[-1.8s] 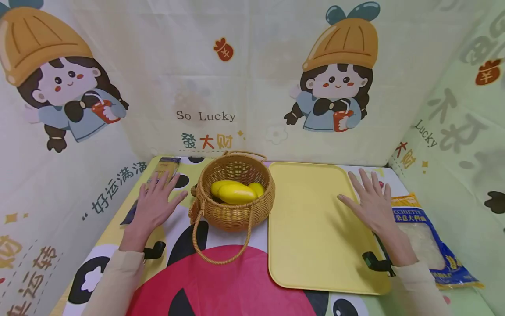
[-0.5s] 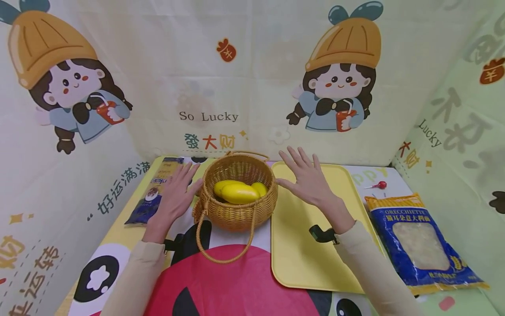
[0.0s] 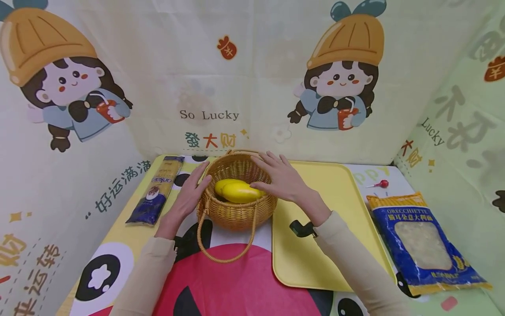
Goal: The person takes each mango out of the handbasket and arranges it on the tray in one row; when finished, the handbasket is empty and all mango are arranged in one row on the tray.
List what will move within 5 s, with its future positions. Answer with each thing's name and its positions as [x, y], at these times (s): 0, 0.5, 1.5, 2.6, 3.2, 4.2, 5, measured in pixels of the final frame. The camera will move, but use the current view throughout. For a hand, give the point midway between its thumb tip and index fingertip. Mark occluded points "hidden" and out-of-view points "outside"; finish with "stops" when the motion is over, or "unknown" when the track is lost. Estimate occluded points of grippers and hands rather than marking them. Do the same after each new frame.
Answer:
yellow mango: [241, 192] [241, 192] [237, 191] [240, 167] [269, 150] [288, 172] [285, 173]
right hand: [250, 172] [235, 181] [229, 192] [234, 167] [265, 150] [287, 171] [283, 173]

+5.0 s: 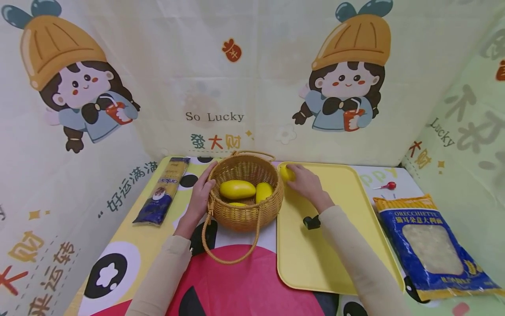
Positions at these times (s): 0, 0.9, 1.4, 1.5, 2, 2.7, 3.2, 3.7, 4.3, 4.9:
yellow mango: [238, 189] [238, 189] [238, 189] [238, 189] [238, 189] [238, 189] [234, 189] [232, 189] [231, 195] [230, 197]
right hand: [287, 174] [289, 169] [288, 159] [286, 158] [265, 157] [239, 176] [238, 184] [234, 187] [233, 192] [233, 195]

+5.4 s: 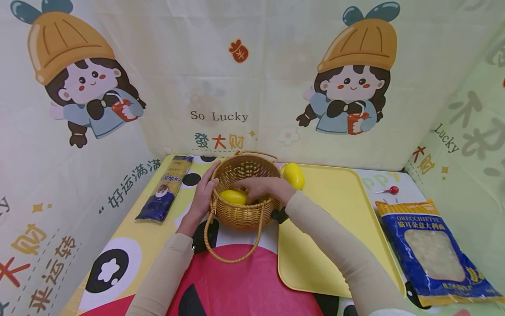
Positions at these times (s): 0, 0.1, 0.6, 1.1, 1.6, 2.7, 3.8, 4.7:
yellow mango: [234, 197] [234, 197] [233, 198] [234, 194] [236, 190] [261, 161] [303, 161] [314, 171]
right hand: [236, 197] [236, 197] [234, 197] [231, 194] [235, 188] [262, 161] [305, 163] [318, 173]

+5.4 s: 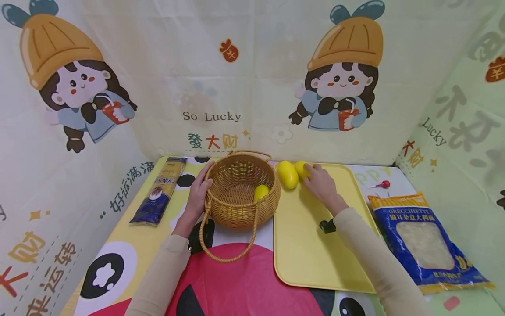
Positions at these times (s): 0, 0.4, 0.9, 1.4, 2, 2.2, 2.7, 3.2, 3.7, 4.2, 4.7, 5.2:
right hand: [307, 171] [306, 172] [307, 165] [294, 162] [272, 161] [265, 163] [250, 172] [238, 187] [233, 196] [231, 203] [229, 208] [224, 210]

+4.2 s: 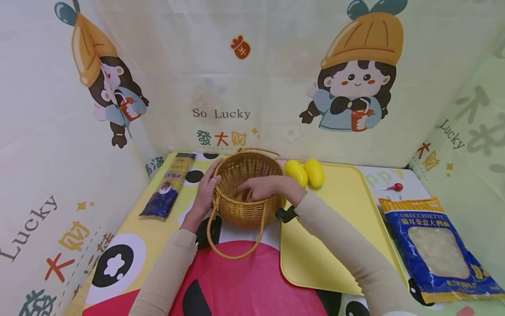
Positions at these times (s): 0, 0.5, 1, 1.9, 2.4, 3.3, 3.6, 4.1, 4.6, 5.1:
yellow mango: hidden hidden hidden [237, 203] [237, 201] [244, 188] [247, 182] [254, 171] [266, 162] [290, 155]
right hand: [240, 201] [238, 206] [233, 208] [233, 206] [237, 201] [242, 189] [245, 182] [251, 171] [265, 160] [291, 152]

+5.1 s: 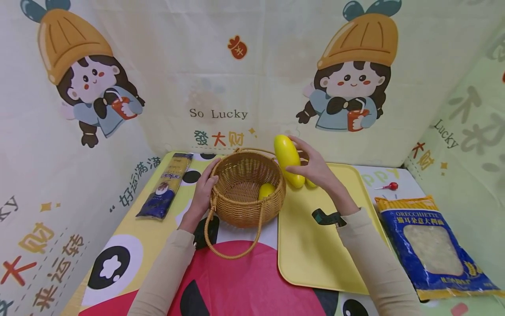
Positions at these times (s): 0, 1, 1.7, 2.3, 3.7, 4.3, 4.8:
yellow mango: [287, 154] [316, 155] [328, 162] [330, 167] [328, 171] stops
right hand: [288, 152] [316, 151] [329, 159] [333, 165] [331, 171] stops

